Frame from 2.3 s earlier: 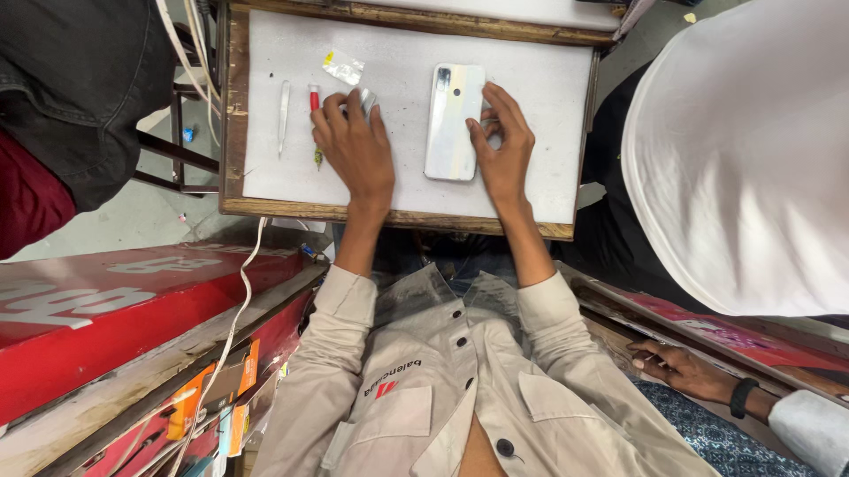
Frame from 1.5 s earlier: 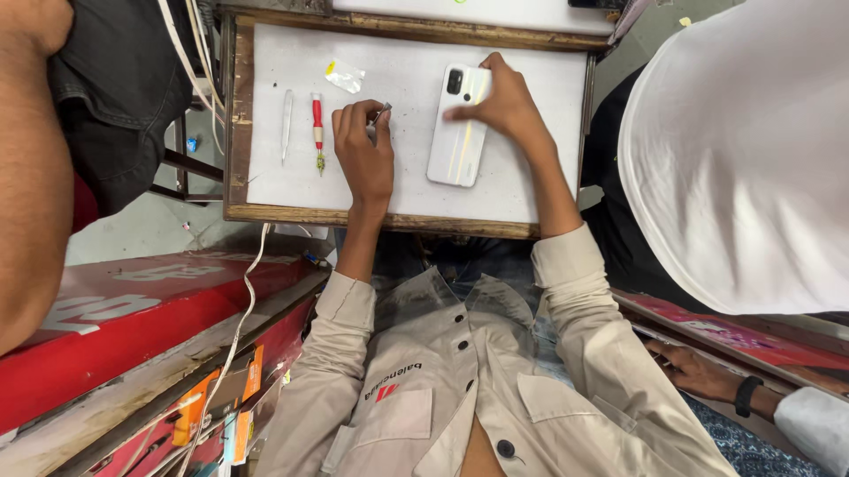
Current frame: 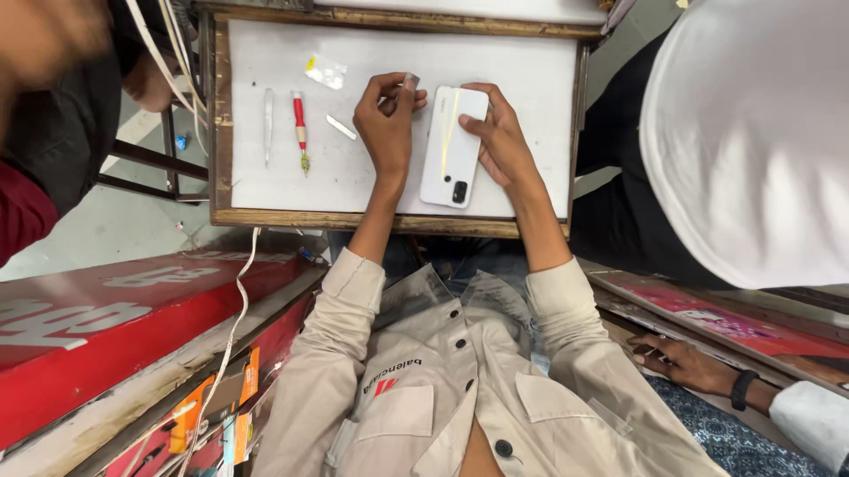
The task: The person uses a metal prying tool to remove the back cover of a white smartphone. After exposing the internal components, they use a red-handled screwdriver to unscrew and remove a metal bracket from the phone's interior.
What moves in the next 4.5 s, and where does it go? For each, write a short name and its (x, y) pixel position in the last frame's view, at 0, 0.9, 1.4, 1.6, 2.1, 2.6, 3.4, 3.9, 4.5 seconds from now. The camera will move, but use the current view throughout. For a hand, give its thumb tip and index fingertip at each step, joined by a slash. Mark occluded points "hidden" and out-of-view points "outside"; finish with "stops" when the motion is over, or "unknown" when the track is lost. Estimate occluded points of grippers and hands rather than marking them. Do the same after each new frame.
flat metal prying tool: (410, 83) (433, 86) (432, 88) (432, 90) (434, 90) (429, 98) stops
left hand: (410, 78)/(410, 75) (436, 82)/(434, 80) (433, 80)/(436, 75) (436, 80)/(437, 74) (439, 82)/(438, 73) (436, 104)/(435, 85) (435, 99)/(439, 95) (431, 102)/(435, 95) (432, 102)/(432, 92)
right hand: (457, 114)/(460, 84) (461, 84)/(464, 70) (457, 89)/(460, 78) (456, 89)/(459, 78) (458, 92)/(463, 81) (462, 110)/(468, 94) (462, 113)/(467, 101) stops

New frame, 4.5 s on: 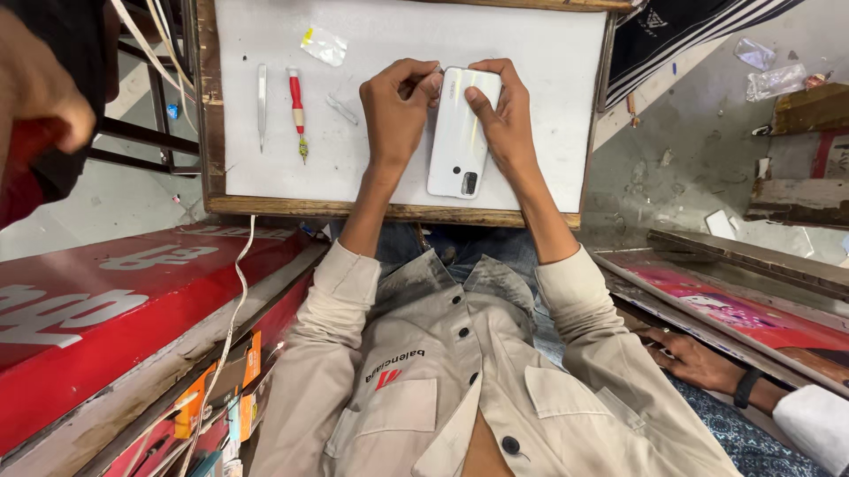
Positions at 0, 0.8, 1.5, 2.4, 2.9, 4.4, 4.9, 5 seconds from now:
flat metal prying tool: (436, 73) (434, 73) (432, 76) (403, 92) (435, 73) (435, 83) stops
clear plastic film with yellow tab: (324, 45) (338, 37) (426, 69) (388, 49) (388, 49) (390, 46) (426, 54) (426, 54)
left hand: (438, 76)/(438, 65) (347, 39)/(338, 19) (427, 51)/(438, 52) (392, 73)/(388, 49) (436, 66)/(436, 57) (402, 46)/(369, 16) (423, 38)/(425, 39) (427, 40)/(428, 41)
right hand: (463, 88)/(469, 74) (468, 82)/(471, 63) (464, 82)/(469, 63) (466, 84)/(472, 67) (467, 83)/(472, 66) (465, 85)/(463, 60) stops

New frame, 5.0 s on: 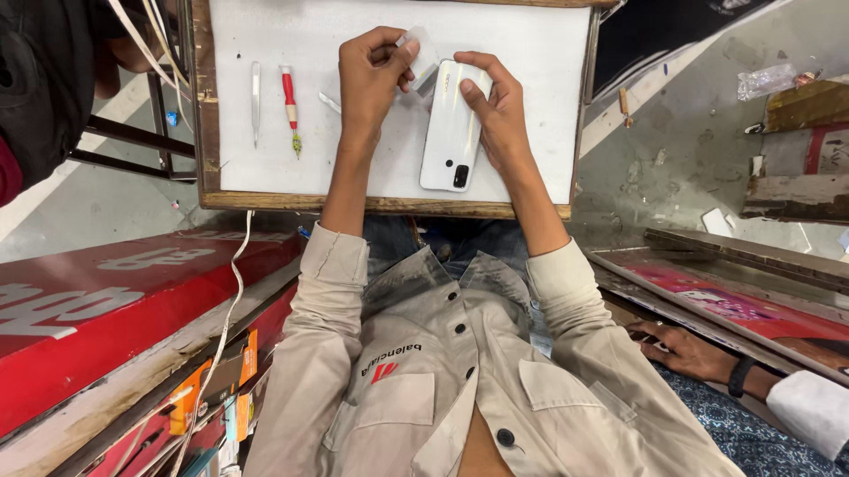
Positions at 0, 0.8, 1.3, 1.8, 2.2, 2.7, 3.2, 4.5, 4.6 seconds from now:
clear plastic film with yellow tab: (418, 53) (428, 58) (432, 52) (431, 106) (421, 140) (422, 83) (433, 53) (401, 97) (400, 87)
left hand: (419, 39)/(420, 40) (413, 80)/(407, 73) (442, 60)/(433, 80) (434, 101)/(423, 117) (425, 133)/(412, 148) (427, 88)/(417, 110) (434, 53)/(424, 59) (405, 85)/(398, 96) (407, 79)/(402, 86)
right hand: (458, 81)/(455, 59) (459, 77)/(458, 55) (459, 77)/(456, 54) (470, 63)/(467, 43) (467, 70)/(464, 51) (453, 74)/(449, 57) (442, 73)/(445, 67) (425, 150)/(424, 85) (425, 149)/(424, 84)

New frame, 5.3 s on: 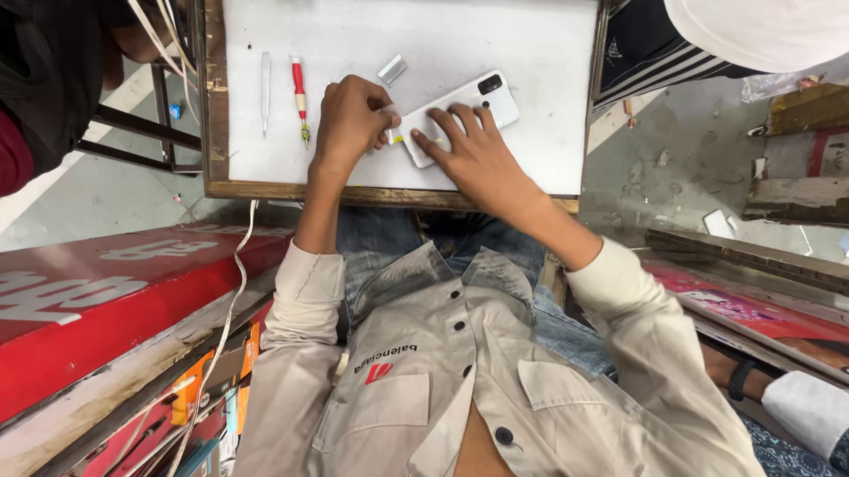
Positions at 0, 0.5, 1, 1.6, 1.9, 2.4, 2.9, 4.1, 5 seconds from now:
white smartphone: (458, 119) (458, 119) (458, 121) (458, 121) (457, 121) (455, 120) (497, 93) (492, 113) (490, 115)
phone back cover: (458, 119) (457, 118) (457, 120) (457, 121) (456, 121) (454, 120) (497, 92) (491, 113) (490, 115)
clear plastic film with yellow tab: (391, 129) (416, 100) (454, 77) (483, 72) (482, 70) (479, 70) (468, 40) (442, 68) (453, 60)
left hand: (398, 113)/(394, 109) (424, 98)/(418, 91) (465, 75)/(459, 68) (502, 57)/(489, 45) (494, 61)/(485, 50) (474, 62)/(475, 46) (459, 27)/(458, 28) (455, 59)/(454, 62) (459, 47)/(460, 49)
right hand: (451, 155)/(414, 129) (452, 167)/(415, 132) (449, 169)/(412, 134) (454, 172)/(413, 138) (445, 165)/(413, 136) (465, 125)/(515, 106) (496, 62)/(494, 46) (464, 96)/(472, 62) (460, 99)/(473, 59)

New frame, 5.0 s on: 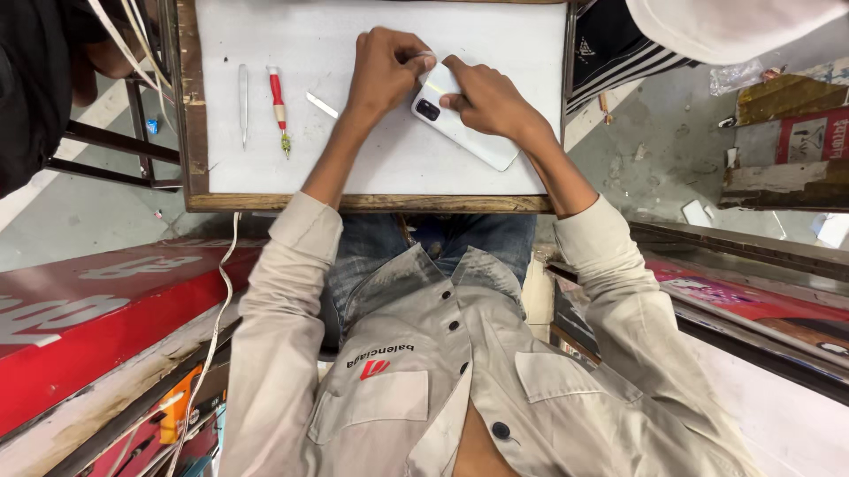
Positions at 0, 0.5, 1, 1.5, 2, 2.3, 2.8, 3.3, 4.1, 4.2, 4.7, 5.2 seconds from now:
white smartphone: (470, 117) (470, 115) (481, 109) (472, 98) (483, 102) (471, 102) (507, 85) (470, 123) (434, 132) (434, 132) (433, 138) (437, 138)
phone back cover: (470, 117) (470, 115) (467, 121) (414, 166) (391, 162) (391, 162) (421, 89) (443, 62) (435, 65) stops
clear plastic film with yellow tab: (430, 64) (433, 60) (429, 67) (381, 104) (317, 68) stops
red-handled screwdriver: (280, 111) (280, 111) (280, 111) (280, 111) (280, 111) (280, 111) (280, 111) (280, 111) (275, 100) (282, 103) (354, 86) (369, 94)
left hand: (435, 51)/(436, 52) (453, 56)/(442, 54) (449, 72)/(445, 62) (373, 111)/(389, 103) (323, 62)/(320, 47) (354, 115)/(320, 96) (427, 123)/(414, 45) (411, 76)/(429, 34) (285, 111)/(264, 95) (295, 111)/(275, 98) (368, 98)/(322, 62) (381, 103)/(359, 73)
right hand: (439, 102)/(450, 62) (436, 101)/(446, 70) (453, 77)/(435, 74) (461, 56)/(449, 53) (494, 63)/(478, 59) (489, 64)/(476, 59) (537, 65)/(536, 21) (518, 111)/(523, 78) (455, 174)/(482, 103) stops

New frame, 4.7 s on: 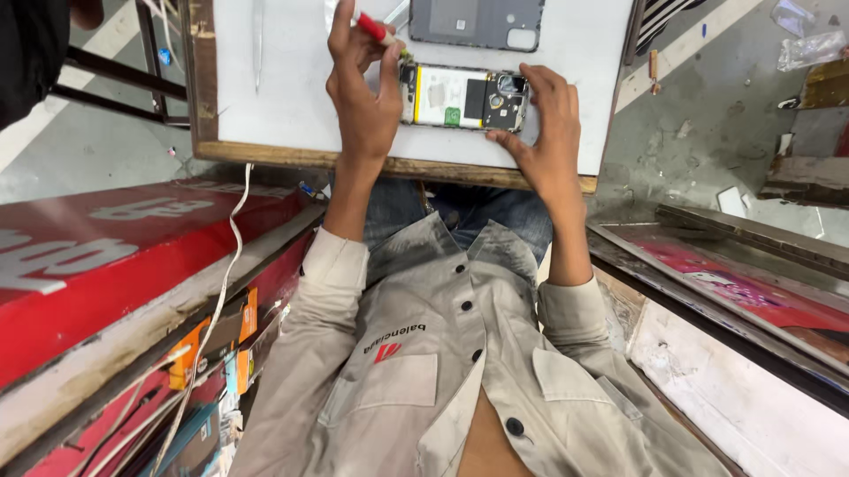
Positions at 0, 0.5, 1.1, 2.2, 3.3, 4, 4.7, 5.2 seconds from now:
red-handled screwdriver: (382, 36) (398, 47) hidden (419, 29) (401, 42) (412, 40) (408, 47) (405, 37)
left hand: (396, 47)/(347, 1) (409, 54)/(388, 18) (421, 53)/(411, 38) (425, 37)/outside (428, 44)/(401, 10) (426, 62)/(413, 16) (419, 47)/(396, 11) (425, 46)/(402, 6)
right hand: (486, 136)/(522, 64) (484, 136)/(520, 68) (484, 133)/(520, 68) (461, 80)/(455, 61) (434, 70)/(433, 56) (436, 77)/(430, 61) (433, 72)/(425, 60) (432, 65)/(426, 56)

